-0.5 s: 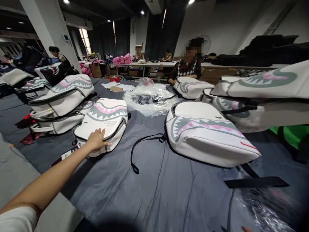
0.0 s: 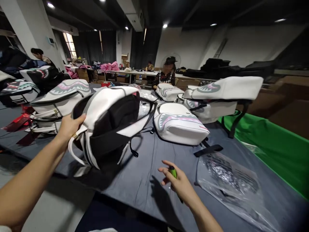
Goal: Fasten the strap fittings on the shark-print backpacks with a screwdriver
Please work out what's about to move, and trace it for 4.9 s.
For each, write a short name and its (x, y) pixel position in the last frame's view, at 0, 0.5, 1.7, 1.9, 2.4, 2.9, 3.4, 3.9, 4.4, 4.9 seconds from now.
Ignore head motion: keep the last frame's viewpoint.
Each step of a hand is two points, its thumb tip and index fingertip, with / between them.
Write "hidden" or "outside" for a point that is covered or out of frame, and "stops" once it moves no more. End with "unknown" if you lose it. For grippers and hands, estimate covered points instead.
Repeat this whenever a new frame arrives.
white shark-print backpack: (109, 141) (111, 178) (131, 181) (130, 180) (122, 178) (127, 187) (126, 188) (119, 175) (125, 175) (123, 176)
green and black screwdriver: (173, 173) (158, 167) (168, 194) (168, 194) (162, 194) (165, 195) (164, 195) (163, 194) (184, 184) (169, 186)
right hand: (163, 168)/(163, 163) (155, 169)/(152, 154) (157, 189)/(165, 196) (156, 189)/(164, 195) (152, 189)/(160, 192) (154, 189)/(161, 191) (154, 188)/(161, 189) (158, 193)/(160, 191) (180, 179)/(175, 175) (161, 177)/(160, 180)

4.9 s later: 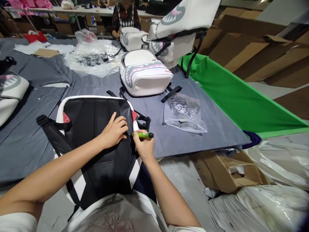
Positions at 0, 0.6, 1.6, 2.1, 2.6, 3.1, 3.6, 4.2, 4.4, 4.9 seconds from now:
white shark-print backpack: (97, 148) (97, 149) (97, 153) (67, 178) (109, 198) (95, 171) (105, 165) (101, 161) (103, 158) (101, 157)
green and black screwdriver: (142, 135) (141, 135) (144, 139) (149, 162) (175, 153) (110, 161) (115, 150) (111, 137) (110, 134) (108, 135)
left hand: (125, 136)/(126, 132) (125, 135)/(125, 134) (125, 137)/(123, 136) (112, 167)/(106, 170) (119, 170)/(112, 159) (86, 133)/(88, 123) (103, 132)/(104, 103) (105, 129)/(107, 103) (103, 127)/(104, 103) (100, 125)/(101, 104)
right hand: (135, 131)/(134, 134) (134, 131)/(134, 134) (135, 135)/(134, 138) (132, 160)/(130, 161) (144, 148)/(142, 140) (103, 150)/(88, 147) (107, 148)/(100, 141) (105, 138)/(102, 134) (106, 137)/(102, 135) (105, 137)/(99, 134)

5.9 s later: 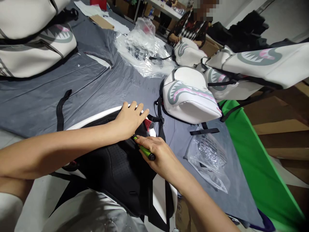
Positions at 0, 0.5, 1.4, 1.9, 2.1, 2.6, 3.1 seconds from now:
green and black screwdriver: (144, 149) (145, 150) (134, 146) (135, 147) (134, 145) (127, 135) (128, 136)
left hand: (135, 129)/(148, 110) (135, 128)/(148, 110) (118, 128)/(143, 104) (117, 122)/(133, 102) (117, 120)/(134, 102) (119, 119)/(133, 102) (119, 116)/(133, 103)
right hand: (142, 149)/(133, 145) (140, 149)/(135, 143) (129, 145)/(127, 137) (132, 147)/(129, 138) (130, 144)/(127, 136) (123, 135)/(121, 128) (123, 134)/(121, 128)

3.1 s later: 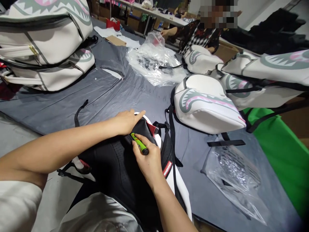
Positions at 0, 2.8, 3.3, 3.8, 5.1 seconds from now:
white shark-print backpack: (130, 174) hidden hidden (133, 161) (127, 172)
green and black screwdriver: (140, 144) hidden (230, 186) hidden (141, 143)
right hand: (135, 142)/(133, 135) (230, 181)/(230, 183) (234, 188)/(232, 184) (233, 186)/(227, 180) (147, 145)/(138, 143)

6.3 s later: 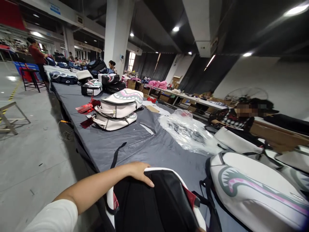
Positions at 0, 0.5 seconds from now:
white shark-print backpack: (152, 203) outside
left hand: (157, 190)/(155, 172) outside/(249, 230)

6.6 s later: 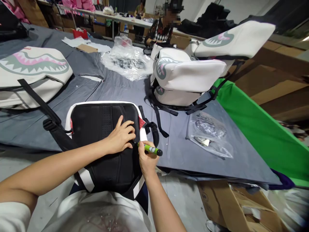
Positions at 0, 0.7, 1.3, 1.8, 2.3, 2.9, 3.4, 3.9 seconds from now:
white shark-print backpack: (106, 145) (106, 146) (107, 144) (106, 147) (111, 168) (127, 176) (121, 168) (119, 164)
green and black screwdriver: (151, 149) (152, 146) (149, 146) (156, 156) (149, 164) (136, 175) (140, 172) (143, 153)
left hand: (132, 146)/(132, 140) (133, 145)/(132, 140) (132, 145)/(132, 139) (128, 145)/(127, 140) (131, 169)/(124, 162) (114, 138)/(112, 134) (127, 135)/(141, 113) (127, 134)/(141, 111)
right hand: (141, 142)/(140, 144) (141, 140)/(140, 144) (139, 141)/(139, 144) (145, 149)/(144, 146) unknown

